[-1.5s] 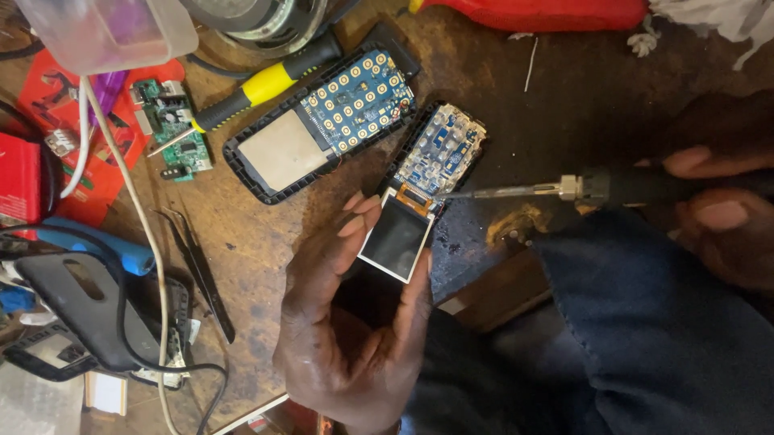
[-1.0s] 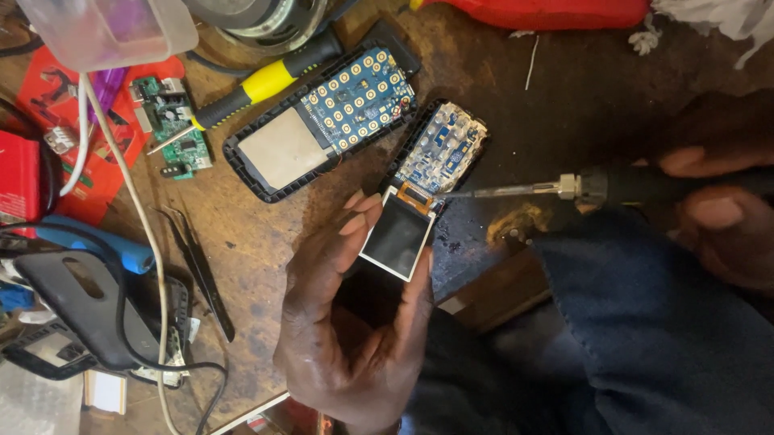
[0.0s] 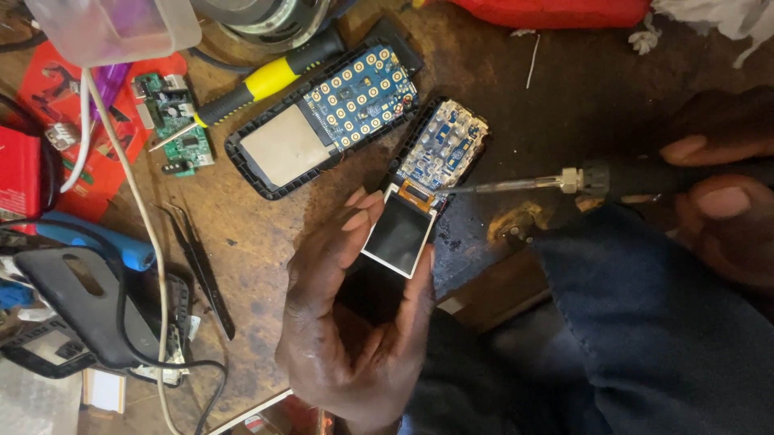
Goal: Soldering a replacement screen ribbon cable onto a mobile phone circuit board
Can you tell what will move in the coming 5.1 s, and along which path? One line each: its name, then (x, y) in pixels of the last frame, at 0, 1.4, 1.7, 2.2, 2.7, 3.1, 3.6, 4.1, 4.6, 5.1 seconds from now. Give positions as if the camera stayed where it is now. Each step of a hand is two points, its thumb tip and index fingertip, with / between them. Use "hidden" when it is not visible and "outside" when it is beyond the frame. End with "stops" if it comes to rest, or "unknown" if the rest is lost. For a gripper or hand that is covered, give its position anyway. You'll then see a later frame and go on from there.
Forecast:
black-handled soldering iron: (629, 179) (624, 180) (624, 179) (621, 177) (621, 178) (618, 178) (618, 178) (614, 175) (609, 172) (608, 170)
right hand: (709, 186)/(676, 152) (698, 201)/(650, 171) (698, 198)/(662, 156) (694, 197)/(657, 159) (694, 197)/(652, 158) (692, 195)/(654, 160) (695, 199)/(656, 163) (688, 197)/(650, 159) (679, 192)/(641, 147) (674, 191)/(652, 150)

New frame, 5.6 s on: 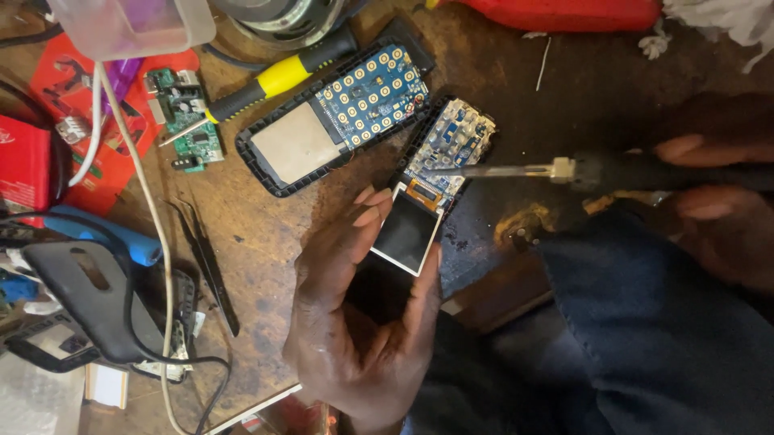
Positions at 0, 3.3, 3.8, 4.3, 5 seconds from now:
black-handled soldering iron: (623, 172) hidden hidden (621, 188) (647, 171)
yellow and black screwdriver: (281, 76) (345, 324) (342, 322) (334, 336) (335, 349)
left hand: (432, 251)/(368, 222) (405, 261)/(382, 243) (397, 256)/(380, 236) (391, 263)/(378, 250) (391, 273)/(372, 252)

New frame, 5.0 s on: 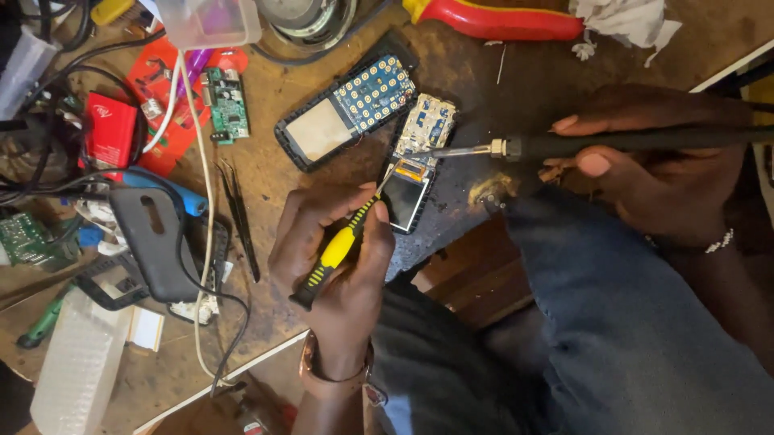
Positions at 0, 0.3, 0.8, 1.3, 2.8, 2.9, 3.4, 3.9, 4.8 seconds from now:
right hand: (577, 146)/(571, 123) (584, 146)/(579, 118) (584, 146)/(579, 123) (586, 152)/(579, 125) (590, 151)/(579, 126) stops

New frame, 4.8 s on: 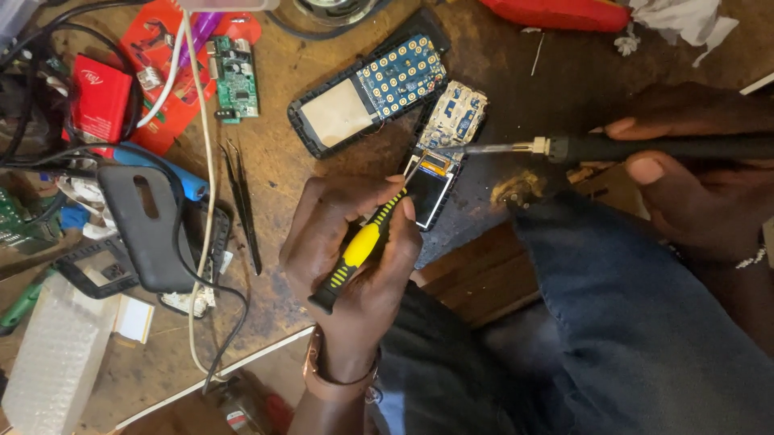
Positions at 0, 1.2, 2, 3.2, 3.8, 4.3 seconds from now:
right hand: (628, 153)/(616, 126) (634, 158)/(621, 128) (638, 158)/(619, 130) (641, 159)/(627, 133) stops

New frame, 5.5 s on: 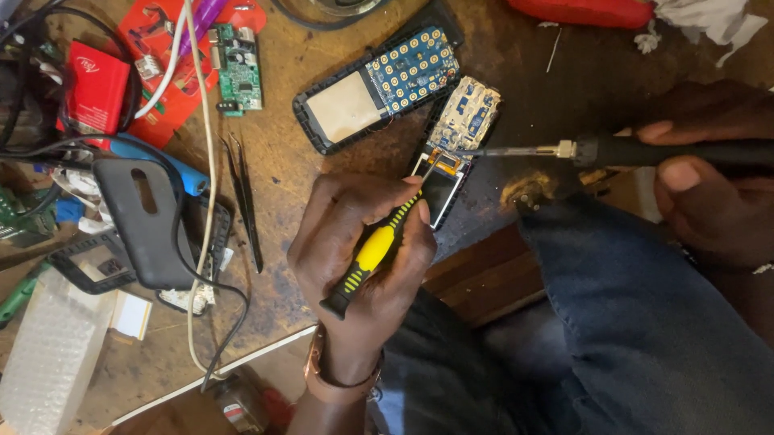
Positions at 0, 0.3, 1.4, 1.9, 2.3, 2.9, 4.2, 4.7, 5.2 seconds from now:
right hand: (665, 157)/(638, 133) (662, 157)/(641, 133) (669, 156)/(640, 131) (673, 156)/(645, 133) (675, 160)/(644, 137) (676, 157)/(649, 135) (685, 153)/(663, 131) unknown

